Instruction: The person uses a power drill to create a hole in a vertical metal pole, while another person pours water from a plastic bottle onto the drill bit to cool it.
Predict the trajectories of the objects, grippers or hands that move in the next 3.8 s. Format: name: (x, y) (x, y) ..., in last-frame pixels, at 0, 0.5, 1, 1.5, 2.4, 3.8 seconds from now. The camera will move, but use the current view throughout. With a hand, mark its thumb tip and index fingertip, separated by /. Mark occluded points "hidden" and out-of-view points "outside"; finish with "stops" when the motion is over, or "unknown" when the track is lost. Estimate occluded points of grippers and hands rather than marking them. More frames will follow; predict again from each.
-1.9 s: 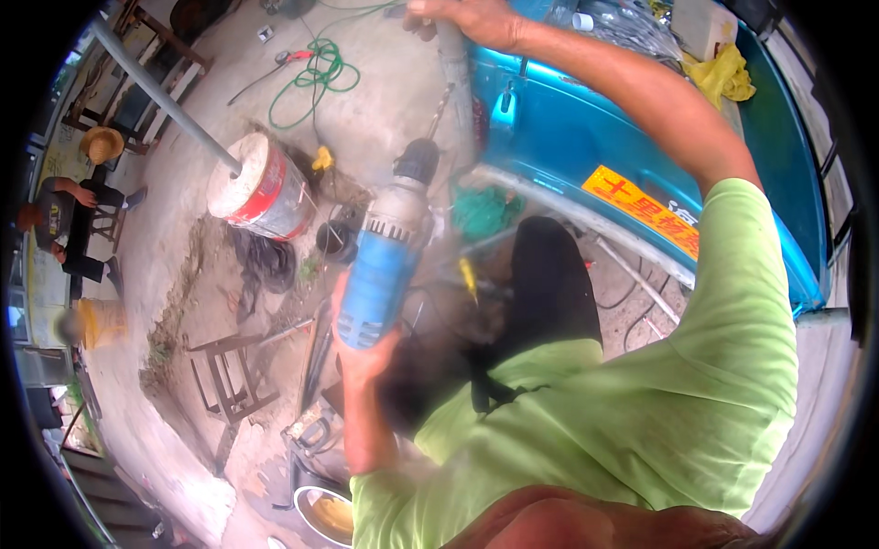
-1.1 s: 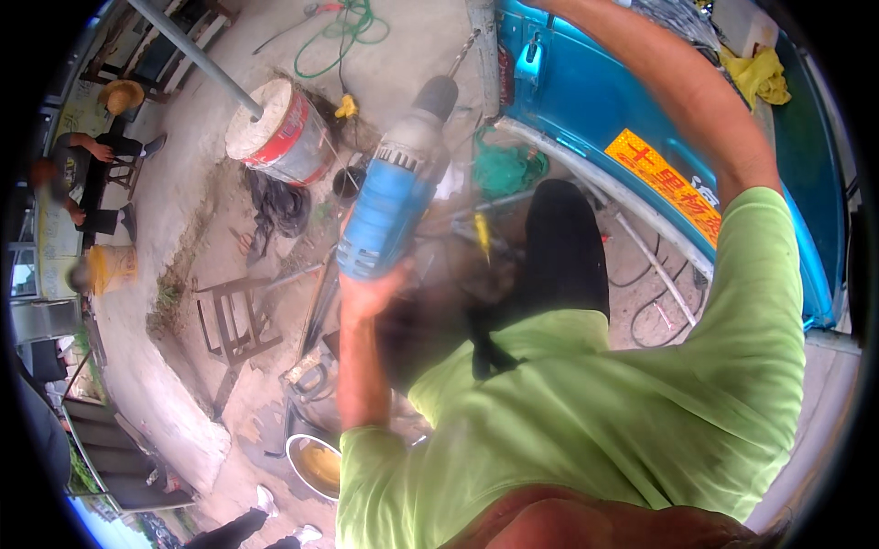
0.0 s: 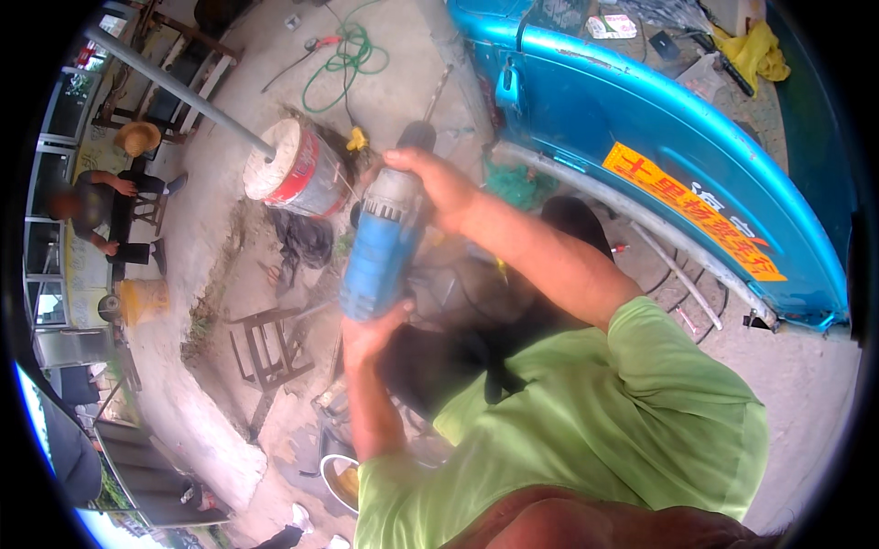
left hand: (404, 304)/(378, 262) (411, 124)/(405, 136) (422, 136)/(412, 145) (444, 146)/(386, 133) (445, 141)/(393, 138) (393, 296)/(384, 253)
right hand: (387, 153)/(365, 178) (379, 162)/(367, 164) (377, 166)/(362, 162) (374, 161)/(366, 159) (381, 161)/(369, 162) (406, 158)/(373, 168)

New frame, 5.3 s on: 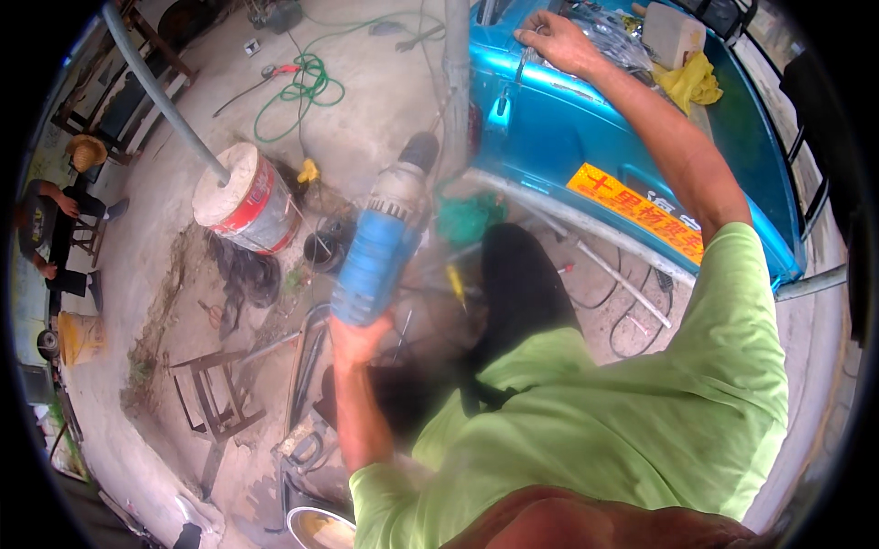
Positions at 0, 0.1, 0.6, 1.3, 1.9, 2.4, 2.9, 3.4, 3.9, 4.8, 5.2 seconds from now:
blue and silver power drill: (382, 236) (385, 236) (387, 238) (379, 259) (385, 294) (373, 294) (385, 312) (371, 309) (370, 313) (416, 322) (417, 327)
left hand: (390, 308)/(383, 287) (388, 307)/(385, 289) (393, 309)/(390, 293) (397, 330)/(383, 303) (411, 360)/(408, 318) (414, 359)/(391, 316) (399, 400)/(410, 331) (392, 392)/(404, 328) (400, 323)/(398, 295) (437, 334)/(439, 333) (395, 380)/(373, 362)
right hand: (518, 35)/(530, 24) (517, 35)/(529, 25) (515, 34)/(529, 26) (515, 32)/(527, 25) (535, 25)/(541, 32) (528, 27)/(535, 33) (527, 27)/(534, 32) (528, 24)/(528, 17) outside (561, 4)/(554, 3) outside

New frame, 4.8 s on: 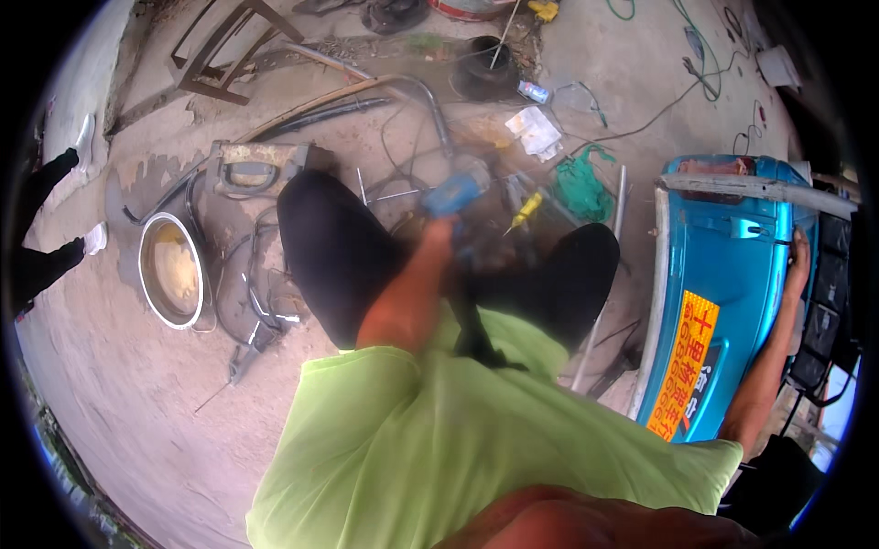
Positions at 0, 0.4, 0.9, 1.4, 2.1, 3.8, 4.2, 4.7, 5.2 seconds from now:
blue and silver power drill: (457, 189) (460, 196) (464, 206) stops
left hand: (453, 216)/(453, 216) (452, 229)/(449, 188) (327, 428)/(329, 429) (243, 315)/(239, 312) (190, 269)/(197, 269) (224, 147)/(245, 152) (183, 291)/(188, 292) (165, 260)/(171, 267) (527, 55)/(528, 76)
right hand: (798, 236)/(795, 226) (806, 238)/(798, 229) (810, 213)/(798, 207) (809, 241)/(793, 235) (804, 248)/(791, 252) (783, 239)/(773, 228) (805, 257)/(790, 247) (796, 260)/(781, 261) (782, 231)/(770, 220)

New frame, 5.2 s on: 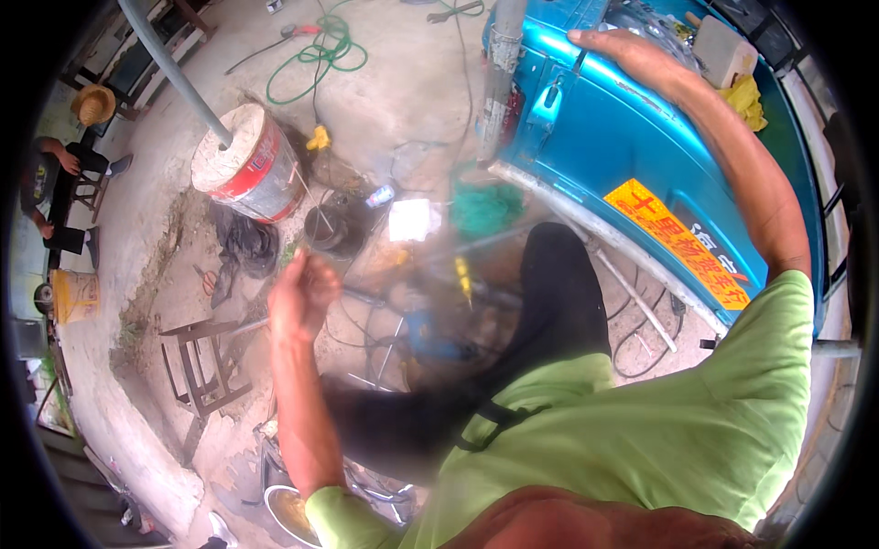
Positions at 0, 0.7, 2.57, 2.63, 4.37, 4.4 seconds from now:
blue and silver power drill: (423, 327) (423, 327) (425, 317) (425, 317) (510, 370) (511, 368)
left hand: (298, 251)/(315, 258) (446, 19)/(455, 48) (448, 336)/(444, 334) (445, 333)/(444, 331) (448, 321)/(422, 314) (462, 317)/(433, 312)
right hand: (573, 39)/(573, 38) (575, 54)/(583, 40) (587, 29)/(598, 36) (590, 35)/(602, 42) (447, 342)/(439, 323) (448, 350)/(440, 330)

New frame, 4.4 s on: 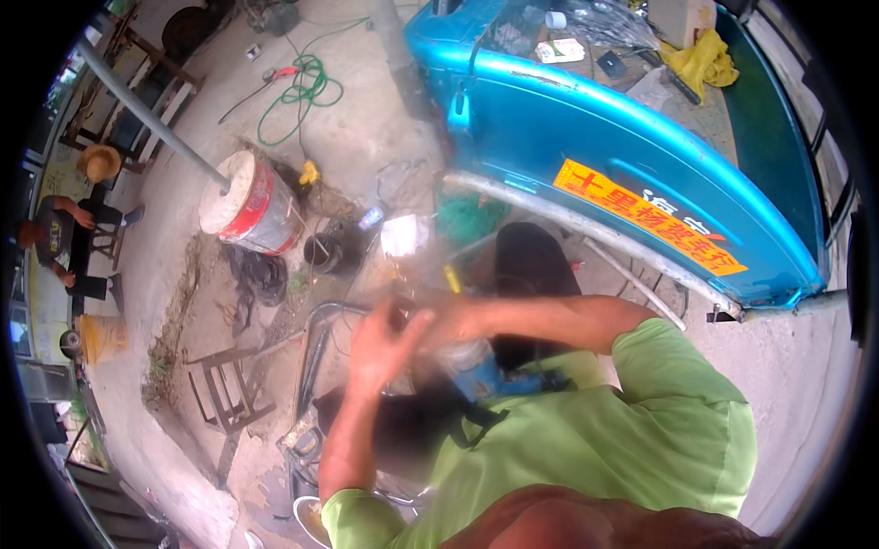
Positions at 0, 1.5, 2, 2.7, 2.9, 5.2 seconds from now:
blue and silver power drill: (467, 357) (477, 367) (419, 296) (376, 303) (367, 295) (347, 240)
left hand: (429, 315)/(407, 313) (458, 328)/(439, 320) (374, 380)/(376, 352) (409, 371)/(415, 337) (390, 368)/(389, 325) (355, 313)/(346, 285)
right hand: (424, 346)/(422, 330) (444, 364)/(441, 351) (397, 228)/(394, 230) (358, 228)/(378, 238) (392, 140)/(420, 149) outside

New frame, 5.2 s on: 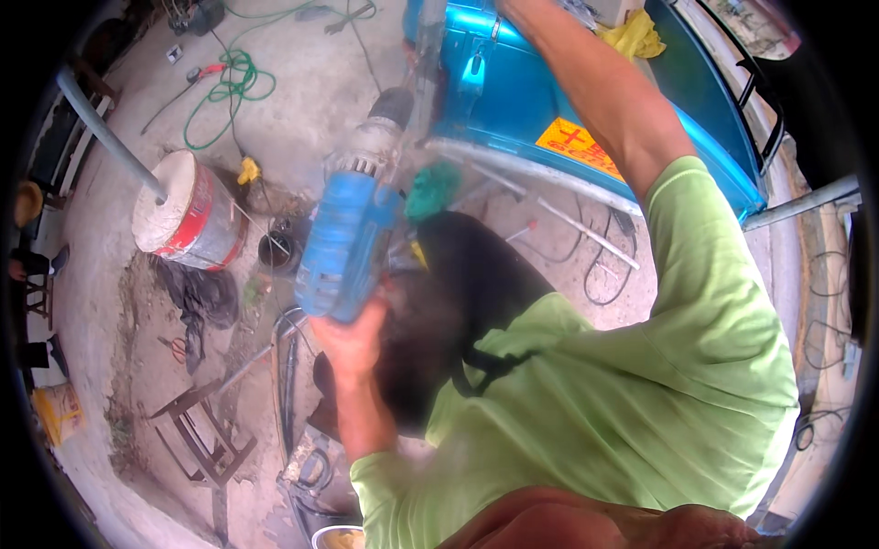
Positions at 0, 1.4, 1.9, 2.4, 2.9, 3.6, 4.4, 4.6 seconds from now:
blue and silver power drill: (354, 209) (358, 216) (359, 212) (351, 216) (386, 219) (392, 219) (374, 219) (385, 216)
left hand: (378, 291)/(361, 260) (389, 298)/(371, 271) (387, 295)/(368, 268) (379, 288)/(370, 263) (384, 296)/(419, 257) (451, 310)/(423, 266) (398, 295)/(384, 275) (405, 297)/(390, 276)
right hand: outside outside outside outside outside outside (471, 8)/(488, 12) (453, 158)/(443, 166)

